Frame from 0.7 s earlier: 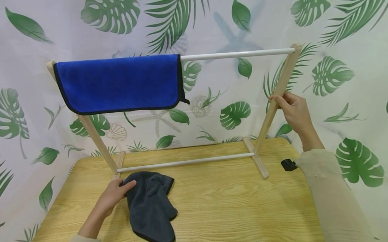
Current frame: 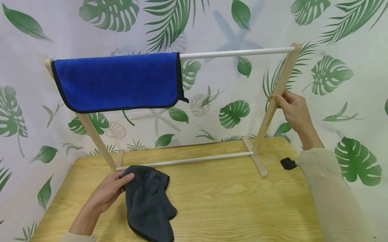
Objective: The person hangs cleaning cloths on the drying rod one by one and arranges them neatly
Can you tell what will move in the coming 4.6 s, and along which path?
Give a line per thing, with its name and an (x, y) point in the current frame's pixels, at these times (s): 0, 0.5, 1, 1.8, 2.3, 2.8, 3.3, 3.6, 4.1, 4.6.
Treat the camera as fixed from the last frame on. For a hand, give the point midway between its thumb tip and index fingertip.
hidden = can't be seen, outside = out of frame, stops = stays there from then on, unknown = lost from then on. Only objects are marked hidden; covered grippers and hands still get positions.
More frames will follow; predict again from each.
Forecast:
dark gray cleaning cloth: (149, 202) (149, 198) (150, 191) (160, 162) (183, 150) (203, 125) (211, 102) (213, 92) (205, 93) (206, 95)
left hand: (145, 172) (148, 163) (150, 154) (167, 130) (194, 111) (220, 83) (229, 57) (225, 46) (213, 46) (212, 49)

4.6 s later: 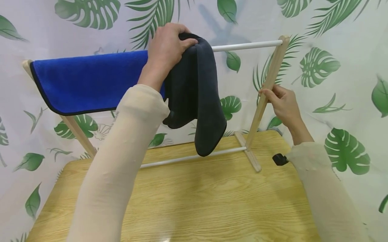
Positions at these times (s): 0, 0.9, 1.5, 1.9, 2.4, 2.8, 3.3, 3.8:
dark gray cleaning cloth: (196, 93) (196, 93) (196, 93) (197, 93) (202, 94) (202, 95) (206, 94) (210, 91)
right hand: (261, 93) (266, 94) (231, 112) (228, 116) (239, 106) (236, 111) (240, 104) (252, 90)

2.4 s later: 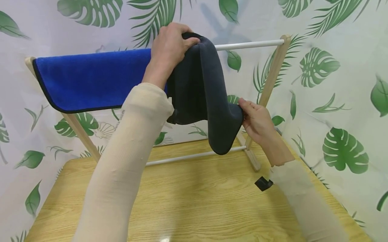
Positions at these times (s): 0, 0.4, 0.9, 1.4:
dark gray cleaning cloth: (204, 93) (203, 94) (207, 93) (211, 90)
right hand: (240, 105) (237, 110) (241, 104) (253, 90)

